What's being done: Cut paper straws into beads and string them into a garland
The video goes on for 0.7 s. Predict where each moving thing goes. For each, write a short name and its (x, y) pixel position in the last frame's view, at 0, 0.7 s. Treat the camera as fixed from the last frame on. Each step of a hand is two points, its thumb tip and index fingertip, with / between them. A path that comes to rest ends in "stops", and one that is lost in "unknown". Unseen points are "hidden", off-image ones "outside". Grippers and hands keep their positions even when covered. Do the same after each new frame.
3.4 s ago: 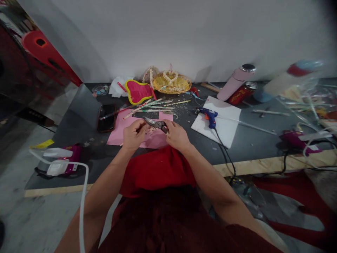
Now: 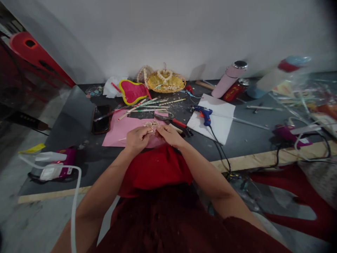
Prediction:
right hand: (157, 125)/(157, 135) (160, 127)/(158, 126)

